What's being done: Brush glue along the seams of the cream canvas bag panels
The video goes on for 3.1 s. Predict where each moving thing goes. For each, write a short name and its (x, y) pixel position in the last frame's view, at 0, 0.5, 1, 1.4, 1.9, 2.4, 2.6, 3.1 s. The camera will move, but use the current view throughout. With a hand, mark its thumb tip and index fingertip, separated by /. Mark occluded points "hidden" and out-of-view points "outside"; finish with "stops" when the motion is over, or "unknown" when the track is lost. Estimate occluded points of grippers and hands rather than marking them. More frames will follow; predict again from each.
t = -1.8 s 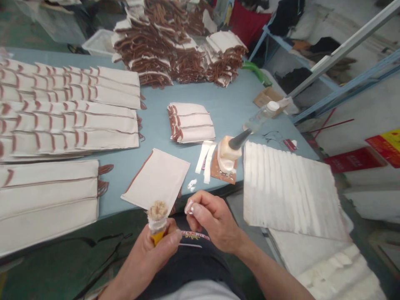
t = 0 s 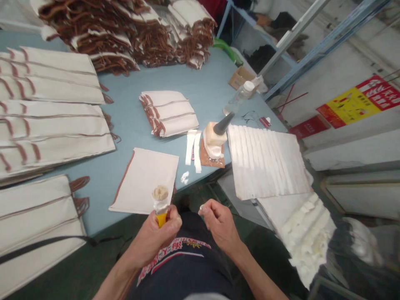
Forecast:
yellow-handled glue brush: (161, 216) (170, 216) (222, 218) (222, 203) (217, 199) (217, 204) (216, 206) (215, 210)
left hand: (181, 216)/(170, 229) (188, 205)/(189, 225) (235, 203)/(230, 204) (229, 188)/(226, 183) (216, 178)/(227, 174) (228, 193)/(221, 180) (227, 197)/(221, 184) (224, 201)/(220, 198)
right hand: (200, 205)/(201, 216) (209, 208)/(207, 206) (233, 194)/(215, 188) (225, 205)/(224, 183) (235, 201)/(235, 213) (234, 195)/(229, 208) (240, 190)/(238, 212) (246, 202)/(247, 214)

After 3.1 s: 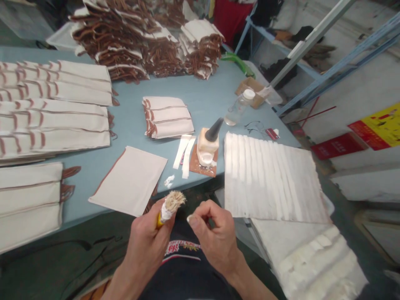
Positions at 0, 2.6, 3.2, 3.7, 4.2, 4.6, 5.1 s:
yellow-handled glue brush: (162, 217) (213, 158) (216, 161) (214, 161) (219, 164) stops
right hand: (187, 213)/(194, 228) (212, 154)/(211, 158) (216, 159)/(213, 160) (211, 163)/(210, 163) (217, 163)/(215, 165) stops

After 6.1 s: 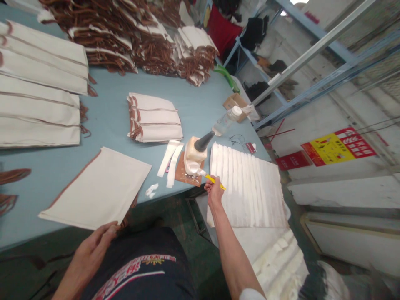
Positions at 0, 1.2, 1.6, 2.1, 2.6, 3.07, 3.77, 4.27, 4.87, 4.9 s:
yellow-handled glue brush: (210, 178) (202, 205) (187, 210) (135, 177) (190, 267) (220, 264) outside outside (215, 288) (218, 282)
cream canvas bag panel with brown trim: (101, 190) (110, 194) (114, 191) (103, 226) (147, 273) (175, 267) (160, 263) (150, 268) stops
left hand: (117, 227)/(118, 226) (90, 177)/(80, 172) (101, 172)/(97, 172) (67, 248)/(83, 244) outside/(107, 281) (171, 293)/(176, 281) outside outside outside outside
right hand: (214, 173)/(209, 175) (207, 200)/(203, 203) (190, 206)/(185, 206) (124, 195)/(122, 182) outside/(170, 285) outside/(197, 277) (279, 290)/outside outside (222, 263)/(213, 279) (221, 263)/(212, 279)

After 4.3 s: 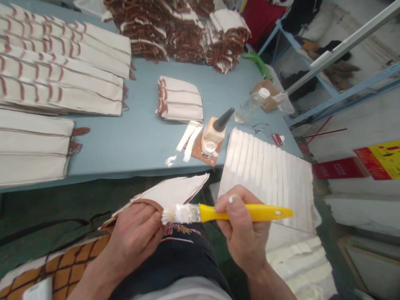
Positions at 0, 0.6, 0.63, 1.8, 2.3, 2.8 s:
yellow-handled glue brush: (225, 213) (210, 203) (213, 199) (189, 166) (193, 164) (197, 162)
cream canvas bag panel with brown trim: (161, 198) (159, 198) (159, 198) (174, 189) (174, 184) (162, 176)
left hand: (157, 216)/(161, 230) (156, 215)/(160, 229) (156, 215)/(159, 229) (162, 192)/(165, 190) (159, 184)/(165, 183) (146, 181)/(153, 192)
right hand: (227, 196)/(212, 217) (218, 181)/(210, 203) (217, 181)/(209, 203) (185, 158)/(184, 171) unknown

